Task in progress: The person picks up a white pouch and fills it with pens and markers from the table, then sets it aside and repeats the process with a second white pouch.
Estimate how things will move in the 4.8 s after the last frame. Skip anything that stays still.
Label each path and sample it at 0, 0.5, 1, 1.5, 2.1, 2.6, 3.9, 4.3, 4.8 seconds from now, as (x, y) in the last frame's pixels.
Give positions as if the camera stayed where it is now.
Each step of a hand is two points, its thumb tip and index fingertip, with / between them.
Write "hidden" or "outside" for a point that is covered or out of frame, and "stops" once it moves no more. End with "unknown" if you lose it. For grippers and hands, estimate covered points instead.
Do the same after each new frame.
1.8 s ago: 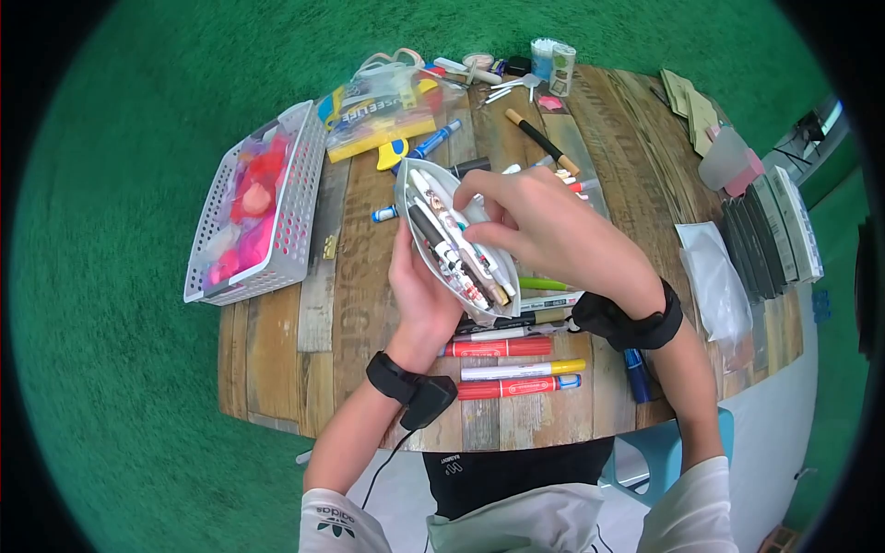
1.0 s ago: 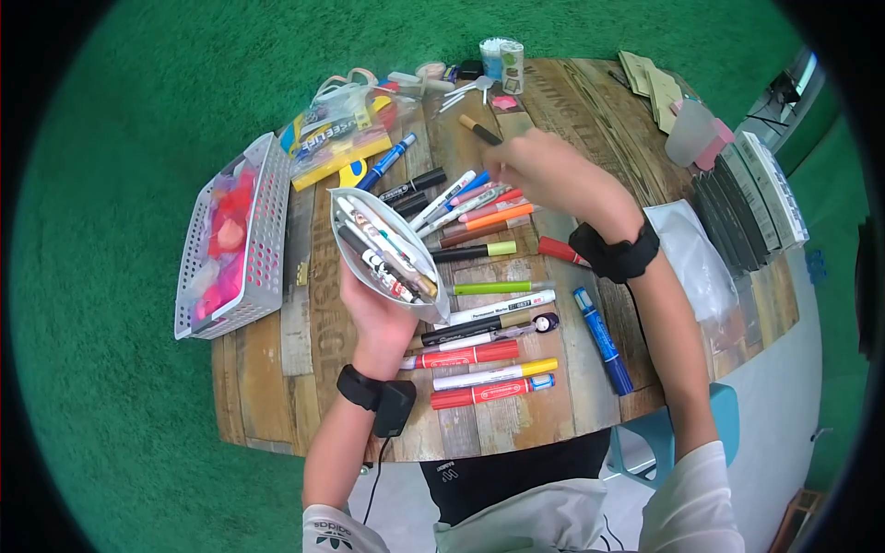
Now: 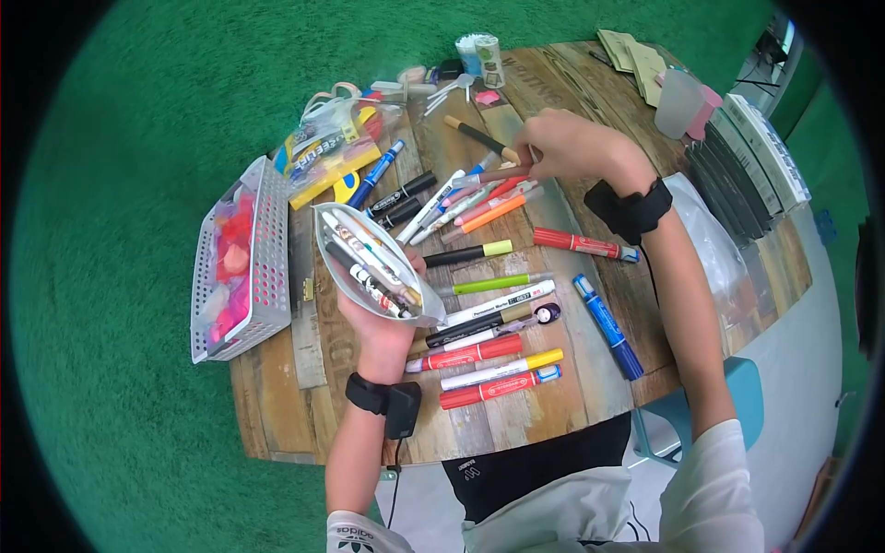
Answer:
translucent pouch with orange flowers: (373, 264) (382, 266) (383, 267) (387, 265) (390, 264) (397, 262) (416, 267) (407, 258) (403, 263)
pink and white pen: (487, 206) (487, 206) (487, 209) (485, 140) (496, 154) (407, 189) (397, 234) (386, 185) (391, 216)
pink patterned pen: (467, 192) (467, 192) (467, 192) (467, 192) (489, 180) (396, 203) (403, 253) (394, 247) (393, 247)
brown marker with clear caps: (503, 174) (499, 236) stops
left hand: (331, 255)/(381, 230) (339, 255)/(383, 233) (340, 254)/(389, 231) (342, 251)/(396, 231) (345, 249)/(396, 231) (347, 255)/(381, 233) (369, 252)/(372, 214) (354, 253)/(382, 219) (345, 255)/(382, 213)
right hand: (535, 174)/(533, 164) (510, 201)/(504, 189) (517, 203)/(516, 192) (503, 154)/(504, 142) (514, 175)/(509, 159) (418, 210)/(446, 209) (415, 271)/(428, 244) (409, 224)/(400, 185) (391, 229)/(406, 214)

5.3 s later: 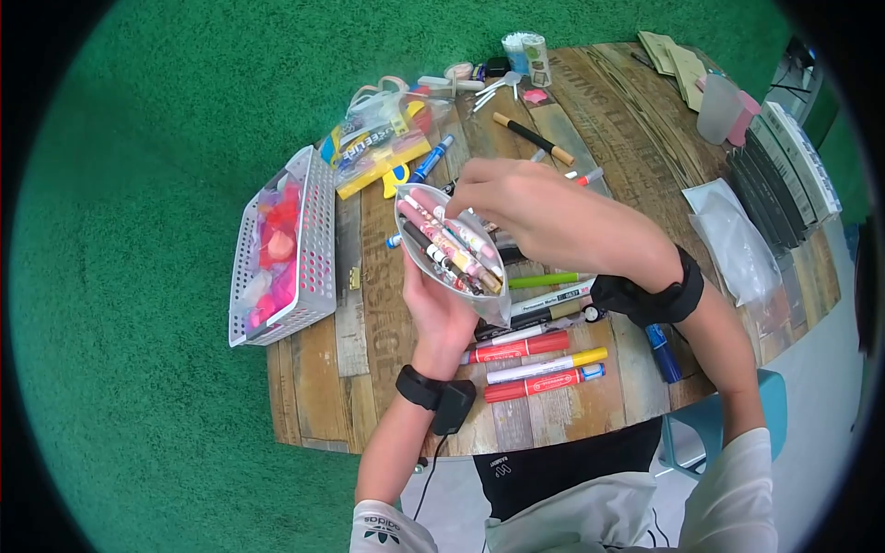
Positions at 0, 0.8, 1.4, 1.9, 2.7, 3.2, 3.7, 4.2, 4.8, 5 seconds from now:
translucent pouch with orange flowers: (451, 249) (433, 252) (430, 253) (451, 248) (453, 248) (456, 249) (455, 248) (454, 253) (448, 252) (446, 252)
pink and white pen: (458, 232) (434, 235) (429, 237) hidden hidden hidden hidden hidden hidden hidden
pink patterned pen: (442, 241) (420, 248) (416, 247) (438, 241) hidden hidden hidden hidden hidden hidden
white patterned pen: (531, 199) (531, 199) (529, 197) (451, 194) (451, 224) (453, 231) (454, 227) hidden hidden hidden
pale green patterned pen: (510, 217) (510, 217) (510, 217) (510, 217) (510, 217) (514, 215) (505, 151) (449, 219) (439, 245) (435, 245)
right hand: (485, 216)/(465, 208) (554, 155)/(554, 152) (562, 189)/(555, 179) (494, 209)/(491, 191) (498, 176)/(509, 169) (544, 210)/(541, 201) (524, 138)/(525, 132) (472, 228)/(476, 203) (490, 278)/(450, 234) (502, 281)/(461, 240)

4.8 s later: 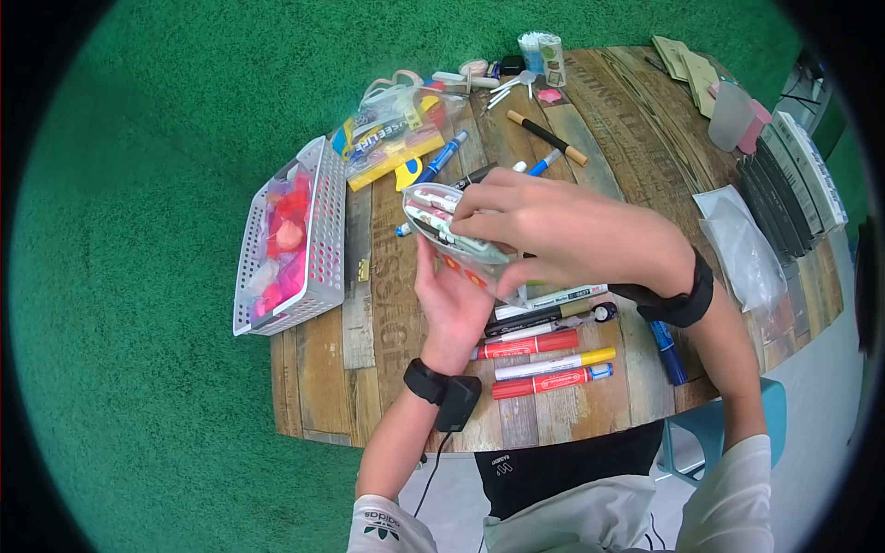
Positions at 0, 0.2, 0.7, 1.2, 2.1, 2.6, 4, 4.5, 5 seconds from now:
translucent pouch with orange flowers: (460, 246) (459, 246) (457, 245) (467, 246) (431, 241) (426, 246) (438, 243) (433, 241) (376, 263)
pale green patterned pen: (455, 238) (452, 238) (446, 231) (460, 236) (410, 242) (402, 251) (422, 242) (418, 239) hidden
thick blue marker: (665, 346) (665, 346) (665, 346) (665, 346) (665, 346) (665, 346) (665, 346) (653, 311) (598, 282)
left hand: (419, 235)/(456, 207) (416, 236)/(452, 207) (416, 235)/(453, 207) (422, 235)/(458, 205) (399, 237)/(431, 215) (404, 235)/(438, 213) (402, 238)/(435, 215) (395, 238)/(425, 214) (345, 263)/(376, 232)
right hand: (505, 272)/(467, 227) (518, 276)/(478, 233) (512, 273)/(491, 245) (507, 240)/(499, 231) (557, 184)/(560, 176) (537, 183)/(539, 174) (655, 378)/(663, 353) (675, 376)/(668, 346) (637, 351)/(629, 308)

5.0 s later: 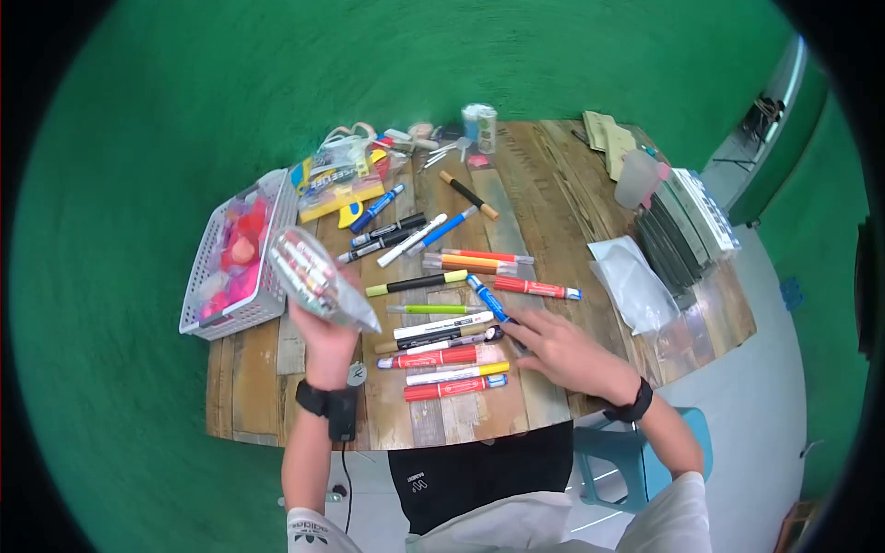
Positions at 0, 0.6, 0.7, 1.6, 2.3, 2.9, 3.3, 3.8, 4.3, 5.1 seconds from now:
translucent pouch with orange flowers: (318, 278) (358, 299) (372, 299) (521, 278) (654, 279) stops
clear frosted pouch: (635, 290) (626, 284) (624, 277) (567, 202) (567, 202) (567, 202) (567, 202) (567, 202) (567, 202) (555, 204)
flat white pouch: (631, 281) (629, 278) (631, 273) (581, 211) stops
left hand: (294, 274)/(322, 253) (342, 289)/(377, 273) (354, 291)/(392, 274) (484, 262)/(521, 248) (631, 258)/(648, 260) (649, 260)/(654, 267) (654, 267)/(650, 267) (651, 272)/(649, 274) (570, 226)/(581, 232) (336, 264)/(353, 263)
right hand: (526, 360)/(516, 324) (653, 334)/(643, 301) (640, 326)/(629, 296) (574, 345)/(597, 251) (660, 332)/(680, 304) (663, 318)/(680, 292) (664, 314)/(680, 303) (662, 315)/(678, 308) (656, 296)/(660, 309) (569, 209)/(586, 195)

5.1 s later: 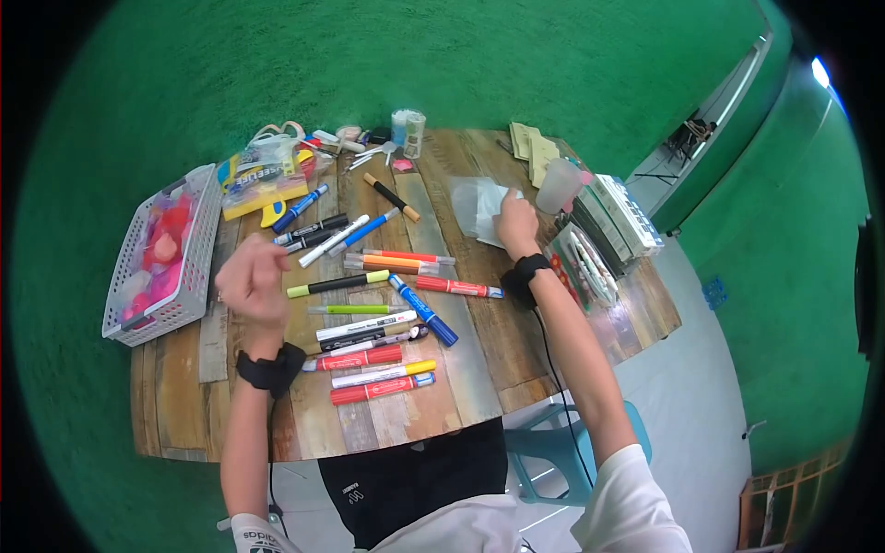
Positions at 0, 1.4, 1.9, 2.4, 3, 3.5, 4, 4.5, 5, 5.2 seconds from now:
clear frosted pouch: (477, 207) (318, 246) (320, 253) (298, 250) (272, 242) (244, 231) (225, 236) (228, 242) stops
brown marker with clear caps: (392, 268) (392, 268) (392, 268) (392, 268) (377, 260) (377, 246) (357, 232) (358, 238) (358, 239) (350, 244)
orange marker with clear caps: (391, 261) (391, 261) (391, 261) (391, 261) (377, 253) (378, 239) (353, 225) (356, 231) (355, 230) (345, 236)
slim blue marker with clear caps: (365, 231) (365, 231) (365, 231) (365, 231) (365, 231) (365, 231) (349, 244) hidden hidden hidden
left hand: (265, 252)/(281, 254) (279, 255)/(317, 226) (276, 245)/(332, 230) (254, 246)/(310, 231) (234, 241)/(289, 218) (211, 238)/(261, 212) (190, 249)/(234, 225) (187, 255)/(226, 230) stops
right hand: (492, 213)/(509, 199) (330, 278)/(320, 242) (360, 206)/(358, 189) (387, 197)/(390, 189) (402, 264)/(393, 245) (401, 249)/(395, 244) (370, 229)/(360, 223) (370, 239)/(359, 231) (367, 240)/(371, 223) (351, 251)/(351, 237)

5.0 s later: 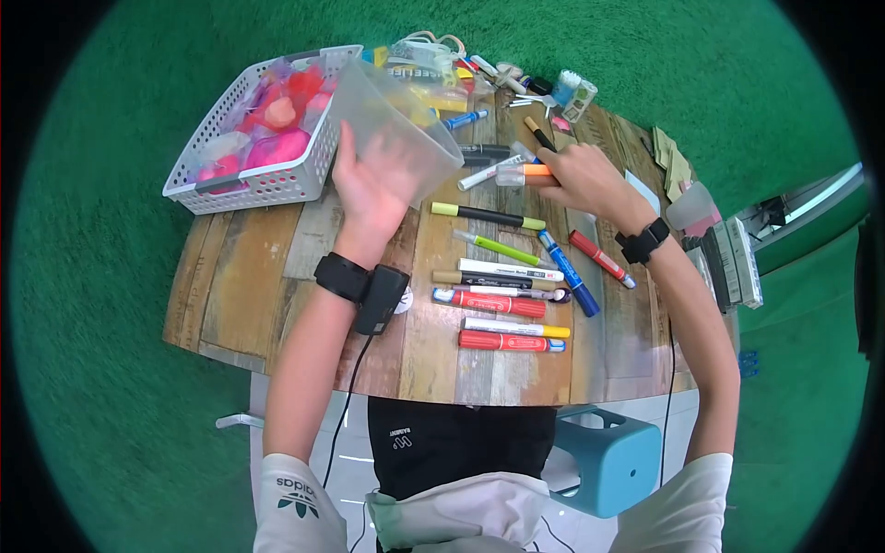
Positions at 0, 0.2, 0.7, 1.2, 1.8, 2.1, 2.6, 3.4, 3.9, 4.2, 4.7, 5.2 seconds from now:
clear frosted pouch: (393, 129) (394, 132) (391, 132) (398, 136) (399, 136) (402, 134) (400, 135) (334, 123) (351, 122) (360, 125) (361, 125) (369, 124)
brown marker with clear caps: (539, 181) (535, 183) (500, 243) (611, 161) (577, 149) (578, 155) (601, 137) (484, 139) hidden hidden hidden hidden
orange marker with clear caps: (538, 170) (532, 172) (495, 235) hidden hidden hidden hidden (483, 132) hidden hidden hidden hidden
red marker with clear caps: hidden hidden hidden hidden (555, 170) (557, 174) (583, 159) (496, 142) (447, 137) (467, 145) (480, 152) (510, 189)
slim blue marker with clear caps: hidden hidden hidden hidden (552, 163) (551, 169) (578, 153) hidden hidden hidden hidden hidden
lime green marker with clear caps: (506, 250) (506, 250) hidden hidden (549, 168) hidden hidden hidden hidden hidden hidden hidden
thick blue marker: (462, 120) (462, 120) (462, 120) (462, 120) (462, 120) (462, 120) (462, 120) (462, 120) (456, 140) (453, 152) (467, 157) (491, 190)
thick black marker: (483, 151) (483, 151) (483, 151) (483, 151) (483, 151) (483, 151) (483, 151) (483, 151) (483, 151) (483, 151) (455, 166) (479, 202)
thick black marker: (477, 162) (477, 162) (477, 162) (477, 162) (477, 162) (477, 162) (477, 162) (477, 162) (477, 162) (477, 162) (463, 175) (459, 214)
white paint marker: (489, 171) (489, 171) (489, 171) (489, 171) (489, 171) (489, 171) (489, 171) (489, 171) (489, 171) (489, 171) (498, 190) (525, 221)
left hand: (338, 121)/(396, 114) (343, 121)/(398, 117) (341, 123)/(397, 116) (347, 124)/(396, 119) (347, 125)/(398, 120) (347, 123)/(401, 119) (349, 127)/(405, 118) (307, 107)/(374, 75) (339, 117)/(391, 92) (317, 120)/(396, 99) (320, 120)/(397, 102) (339, 120)/(409, 105)
right hand: (545, 186)/(554, 171) (531, 191)/(533, 176) (511, 250)/(513, 234) (572, 169)/(578, 161) (543, 138)/(541, 145) (542, 142)/(541, 150) (560, 126)/(562, 135) (489, 149)/(490, 142) (441, 160)/(455, 137) (461, 168)/(471, 147) (478, 167)/(492, 153) (508, 203)/(515, 186)

